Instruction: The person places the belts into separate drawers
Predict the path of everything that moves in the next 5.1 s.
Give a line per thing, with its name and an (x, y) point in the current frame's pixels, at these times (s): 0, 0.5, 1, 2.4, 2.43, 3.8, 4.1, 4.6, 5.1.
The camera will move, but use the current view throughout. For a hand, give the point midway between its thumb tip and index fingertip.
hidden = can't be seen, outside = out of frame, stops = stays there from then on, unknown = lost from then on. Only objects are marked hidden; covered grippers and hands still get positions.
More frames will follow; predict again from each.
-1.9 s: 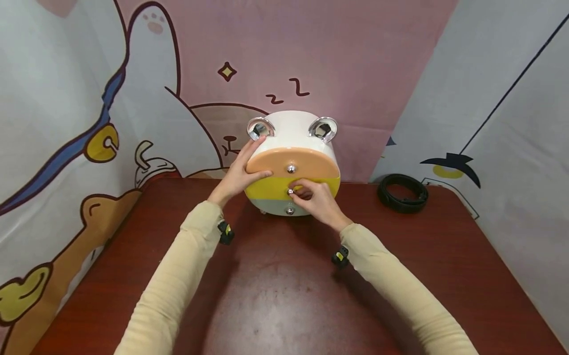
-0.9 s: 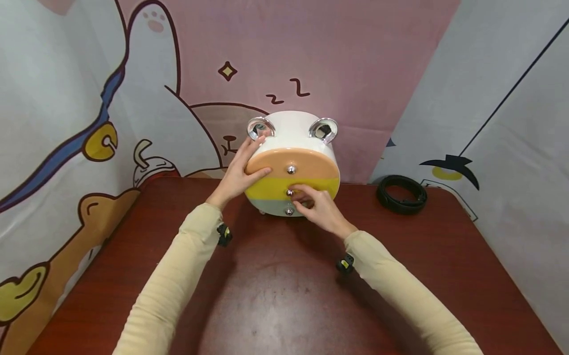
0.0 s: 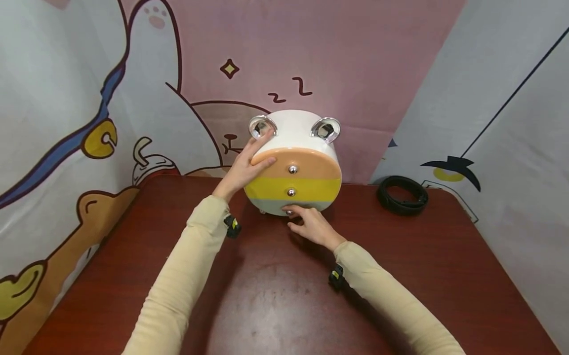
pale green drawer: (290, 208) (290, 208) (290, 208) (290, 207) (291, 207) (290, 218) (289, 221) (289, 225) (290, 226)
right hand: (291, 217) (293, 215) (294, 214) (296, 216) (296, 216) (292, 235) (291, 242) (291, 252) (291, 256)

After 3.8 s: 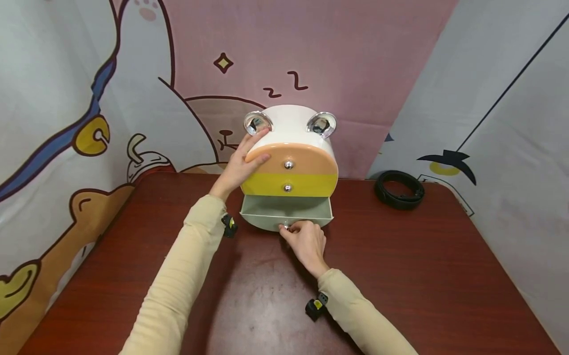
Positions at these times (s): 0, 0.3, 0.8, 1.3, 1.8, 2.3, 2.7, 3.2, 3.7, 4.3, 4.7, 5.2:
pale green drawer: (286, 214) (286, 217) (286, 221) (286, 222) (287, 221) (286, 225) stops
right hand: (289, 232) (287, 238) (288, 248) (288, 252) (290, 252) (289, 262) (291, 265) (290, 253) (306, 234) (331, 217) (348, 207) (360, 204)

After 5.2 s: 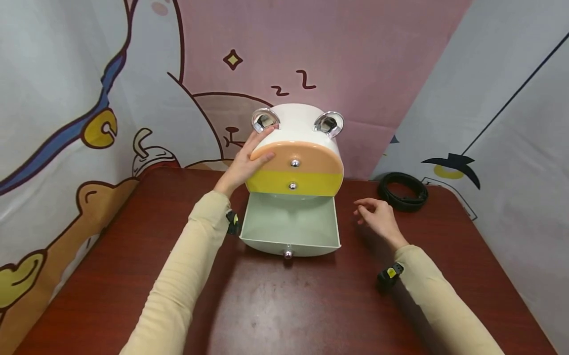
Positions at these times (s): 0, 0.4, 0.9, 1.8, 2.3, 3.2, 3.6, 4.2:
coiled black belt: (403, 191) (403, 191) (403, 191) (404, 192) (402, 192) (385, 200) (382, 202) (380, 201)
right hand: (365, 205) (381, 199) (406, 194) (433, 189) (431, 192) (412, 197) stops

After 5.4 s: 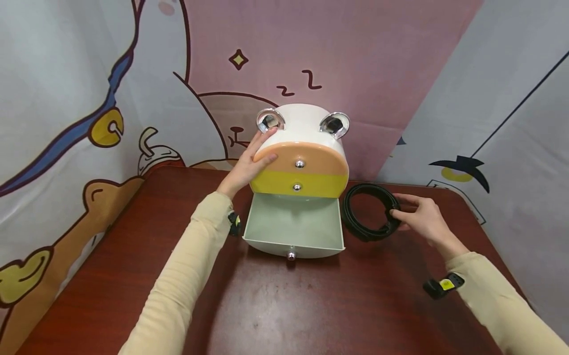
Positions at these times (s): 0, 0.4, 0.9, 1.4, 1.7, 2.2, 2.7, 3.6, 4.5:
coiled black belt: (371, 211) (370, 213) (351, 218) (330, 218) (320, 218) (302, 219) stops
right hand: (399, 202) (397, 204) (374, 206) (350, 206) (340, 207) (323, 209) (330, 205) (352, 208) (319, 237)

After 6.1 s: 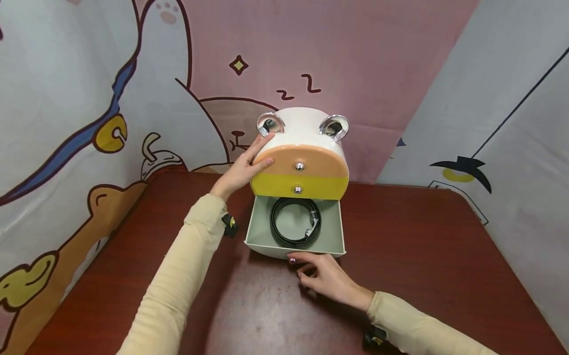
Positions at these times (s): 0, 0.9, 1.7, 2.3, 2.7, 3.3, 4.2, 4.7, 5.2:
pale green drawer: (295, 230) (296, 226) (297, 222) (297, 219) (297, 217) (296, 212) (297, 207) (297, 205) hidden
right hand: (300, 267) (297, 256) (298, 242) (299, 232) (300, 230) (300, 223) (300, 212) (299, 210) unknown

